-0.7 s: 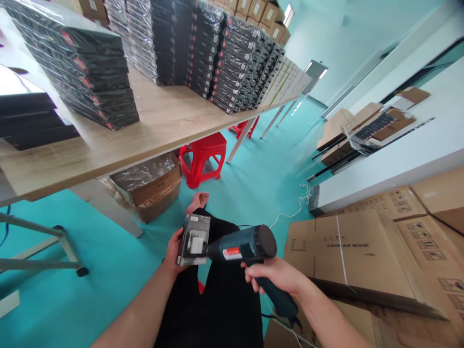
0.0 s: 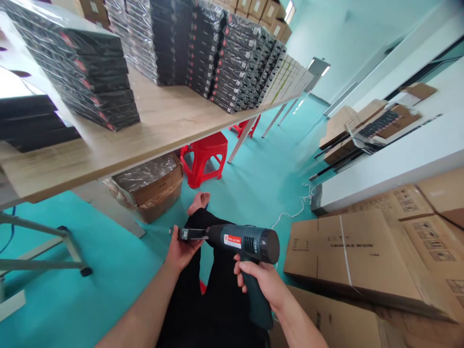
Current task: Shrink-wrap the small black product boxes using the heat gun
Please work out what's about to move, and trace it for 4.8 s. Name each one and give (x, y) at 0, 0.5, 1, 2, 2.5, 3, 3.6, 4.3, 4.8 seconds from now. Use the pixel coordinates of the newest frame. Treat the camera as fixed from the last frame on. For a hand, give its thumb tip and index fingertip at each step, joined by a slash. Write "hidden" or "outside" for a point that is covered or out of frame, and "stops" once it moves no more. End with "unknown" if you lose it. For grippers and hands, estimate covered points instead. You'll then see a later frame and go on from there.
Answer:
dark teal heat gun: (245, 242) (253, 243) (265, 250) (263, 259) (263, 242) (259, 245) (267, 244) (251, 241) (246, 272)
small black product box: (191, 234) (190, 233) (188, 234) (194, 238) (200, 248) (200, 243) (206, 235) (194, 245) (190, 237)
left hand: (178, 227)/(190, 226) (178, 228)/(190, 227) (184, 239)/(186, 230) (185, 238)/(190, 232) (195, 242)/(197, 240) (194, 243)/(196, 235) (195, 243)/(195, 228) (188, 238)/(192, 234) (182, 228)/(197, 229)
right hand: (240, 264)/(233, 260) (254, 262)/(245, 259) (265, 268)/(255, 265) (261, 282)/(252, 277) (266, 262)/(254, 258) (261, 268)/(252, 264) (271, 265)/(262, 262) (256, 266)/(246, 262) (257, 303)/(244, 297)

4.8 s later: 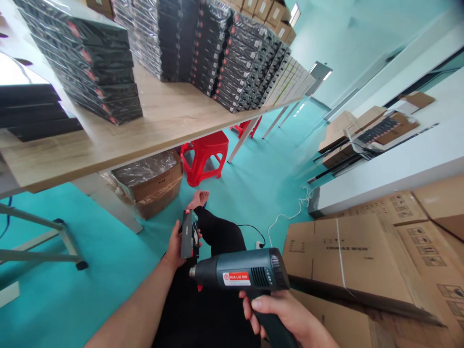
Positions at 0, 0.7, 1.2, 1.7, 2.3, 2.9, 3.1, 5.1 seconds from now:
dark teal heat gun: (245, 271) (280, 246) (271, 241) (253, 242) (247, 247) (258, 239) (250, 243) (247, 276)
small black product box: (189, 235) (209, 231) (209, 233) (201, 234) (200, 236) (207, 234) (198, 232) hidden
left hand: (182, 225)/(197, 227) (198, 239)/(204, 227) (197, 241)/(205, 228) (199, 241)/(205, 232) (200, 241)/(206, 232) (195, 239)/(201, 228) (194, 238)/(201, 228) unknown
right hand: (255, 301)/(243, 295) (282, 265)/(270, 262) (274, 260)/(264, 258) (255, 266)/(246, 262) (247, 267)/(240, 263) (255, 261)/(248, 258) (256, 263)/(248, 259) (258, 306)/(246, 300)

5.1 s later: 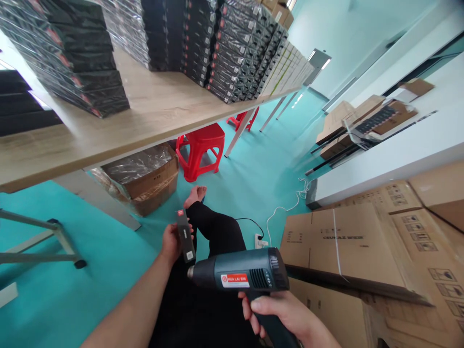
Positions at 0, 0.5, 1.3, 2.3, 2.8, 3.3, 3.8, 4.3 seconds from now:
dark teal heat gun: (244, 271) (232, 218) (246, 236) (241, 242) (259, 245) (246, 260) (234, 213) (239, 214)
small black product box: hidden (188, 243) hidden (183, 229) (183, 228) (183, 235) (187, 239) (189, 236)
right hand: (255, 300)/(244, 294) (237, 243)/(228, 238) (250, 263)/(241, 260) (242, 262)/(235, 257) (259, 266)/(249, 262) (254, 288)/(242, 282) (237, 234)/(229, 231) (237, 230)/(231, 229)

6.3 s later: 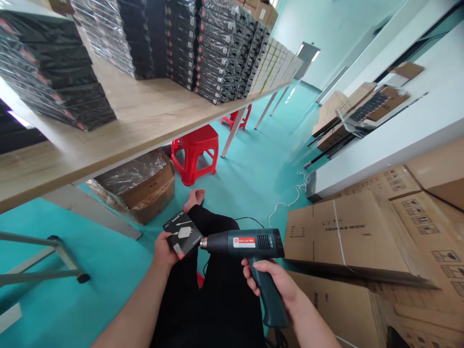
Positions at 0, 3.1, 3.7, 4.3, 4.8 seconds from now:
dark teal heat gun: (251, 244) hidden hidden (253, 234) (264, 234)
small black product box: hidden (203, 226) (208, 235) stops

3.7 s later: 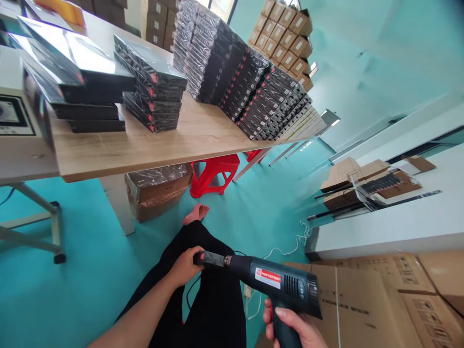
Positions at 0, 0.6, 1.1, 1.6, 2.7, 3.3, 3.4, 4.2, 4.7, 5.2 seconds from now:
dark teal heat gun: hidden (265, 279) (273, 282) (278, 297) (255, 307) (252, 259) (251, 273) (234, 289) (265, 272) (239, 279)
small black product box: (210, 259) (207, 262) (212, 260) (191, 254) (198, 261) (196, 262) (187, 257) (190, 254) (194, 258) (194, 261)
left hand: (204, 266)/(206, 257) (203, 266)/(208, 258) (204, 264)/(209, 255) (189, 242)/(194, 245) (202, 247)/(193, 235) (196, 244)/(199, 244) (188, 241)/(199, 245) (184, 240)/(196, 243) (187, 241)/(201, 245) (193, 244)/(205, 250)

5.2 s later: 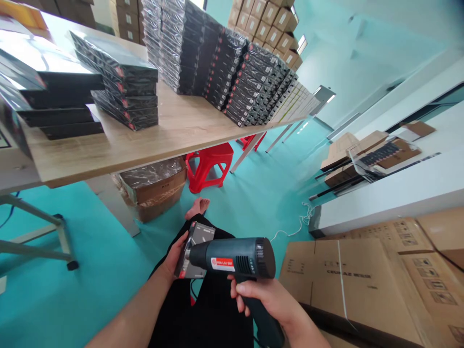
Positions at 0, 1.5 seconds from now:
dark teal heat gun: (235, 258) (252, 233)
right hand: (239, 282)/(231, 276) (254, 252)/(246, 249)

